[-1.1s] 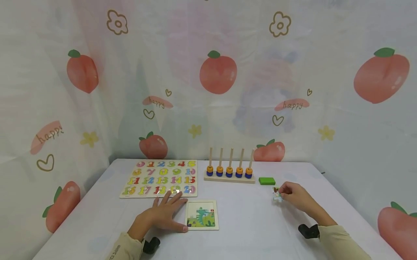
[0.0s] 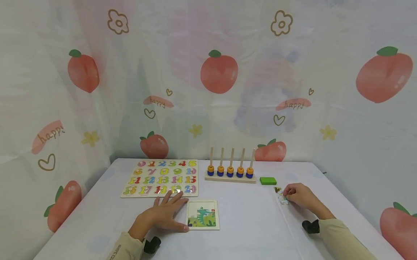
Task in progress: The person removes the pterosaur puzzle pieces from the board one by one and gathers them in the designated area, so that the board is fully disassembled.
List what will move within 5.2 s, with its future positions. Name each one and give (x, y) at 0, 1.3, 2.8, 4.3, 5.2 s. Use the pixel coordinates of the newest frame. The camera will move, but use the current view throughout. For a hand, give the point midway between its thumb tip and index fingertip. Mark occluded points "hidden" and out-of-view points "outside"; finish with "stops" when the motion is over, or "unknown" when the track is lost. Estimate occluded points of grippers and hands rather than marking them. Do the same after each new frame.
right hand: (292, 195) (263, 190) (228, 196) (209, 204) (209, 211)

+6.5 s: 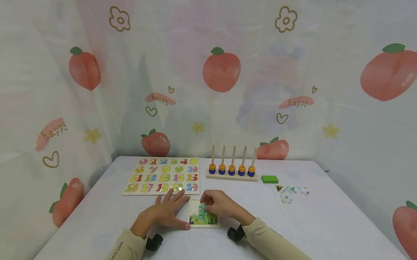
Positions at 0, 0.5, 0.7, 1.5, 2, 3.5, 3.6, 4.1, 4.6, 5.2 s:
teal pterosaur body puzzle piece: (203, 209) (204, 208) (206, 207) (223, 202) (234, 200) (269, 198) (271, 198) (281, 198) (293, 199) (297, 201)
right hand: (210, 206) (211, 201) (213, 200) (230, 195) (240, 192) (275, 191) (277, 191) (287, 191) (300, 191) (304, 194)

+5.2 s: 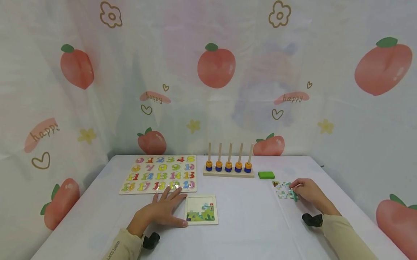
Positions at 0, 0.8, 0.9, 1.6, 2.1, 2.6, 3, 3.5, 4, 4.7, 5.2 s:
right hand: (300, 188) (298, 184) (297, 183) (271, 180) (253, 186) (240, 191) (233, 196) (223, 197) (216, 202) (215, 208) (215, 207)

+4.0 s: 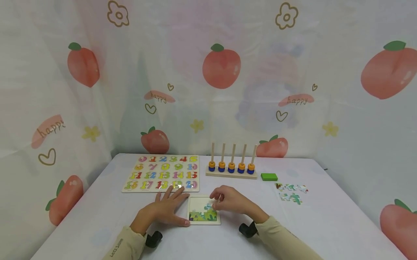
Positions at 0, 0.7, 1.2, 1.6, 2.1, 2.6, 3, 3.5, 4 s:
puzzle piece with teal wing and red flower: (211, 207) (210, 207) (210, 207) (209, 206) (209, 207) (210, 205) (217, 203) (230, 200) (240, 200)
right hand: (219, 203) (218, 209) (217, 207) (217, 204) (217, 204) (218, 202) (225, 199) (238, 196) (248, 197)

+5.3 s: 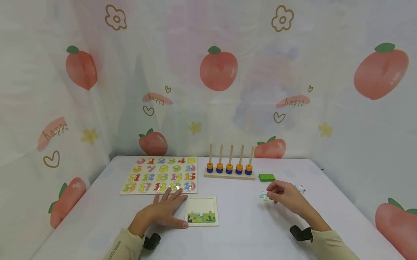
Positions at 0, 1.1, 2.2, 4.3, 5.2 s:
puzzle piece with teal wing and red flower: (265, 196) (289, 195) (304, 200) hidden hidden
right hand: (273, 192) (298, 191) (316, 194) unknown

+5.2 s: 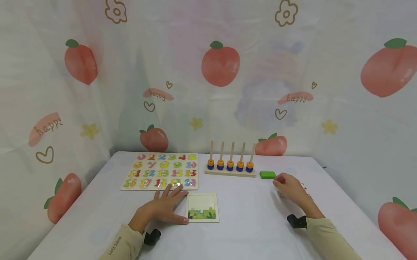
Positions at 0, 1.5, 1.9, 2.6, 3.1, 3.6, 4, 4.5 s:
right hand: (281, 181) (248, 184) (240, 184) (226, 188) (217, 193) (210, 198) (205, 204) (204, 211)

